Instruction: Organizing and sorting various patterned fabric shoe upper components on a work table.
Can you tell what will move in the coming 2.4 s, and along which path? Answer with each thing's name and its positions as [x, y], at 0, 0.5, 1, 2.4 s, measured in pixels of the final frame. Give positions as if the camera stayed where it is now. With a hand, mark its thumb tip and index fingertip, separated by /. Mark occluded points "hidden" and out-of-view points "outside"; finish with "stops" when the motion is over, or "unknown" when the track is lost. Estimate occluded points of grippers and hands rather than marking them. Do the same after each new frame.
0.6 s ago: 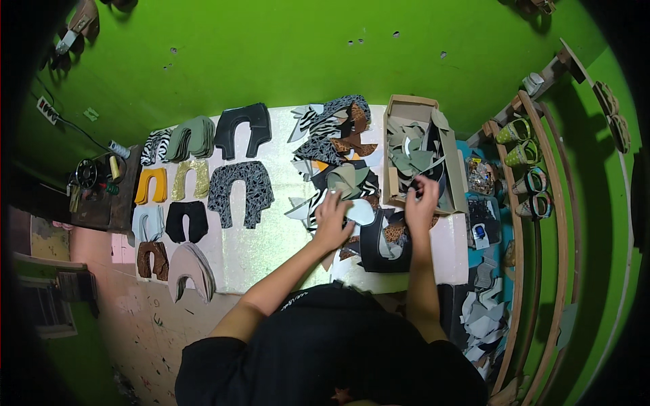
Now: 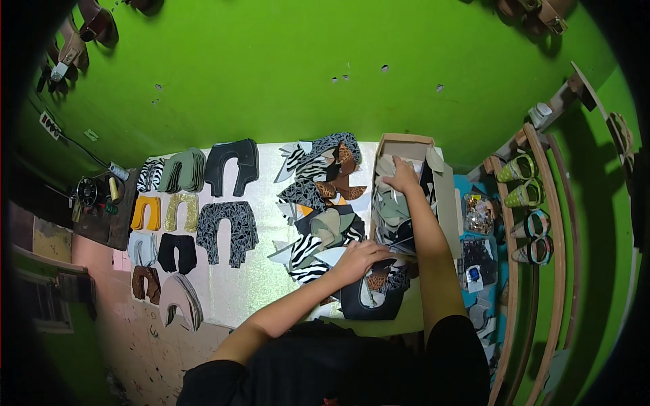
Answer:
open cardboard shoebox: [408, 195] [403, 196] [406, 197] [391, 188]
bunch of grey-green fabric pieces: [392, 171] [414, 159] [426, 161] hidden
right hand: [384, 180]/[395, 156] [411, 172]/[414, 162] [428, 149]/[439, 150] [400, 211]/[410, 206]

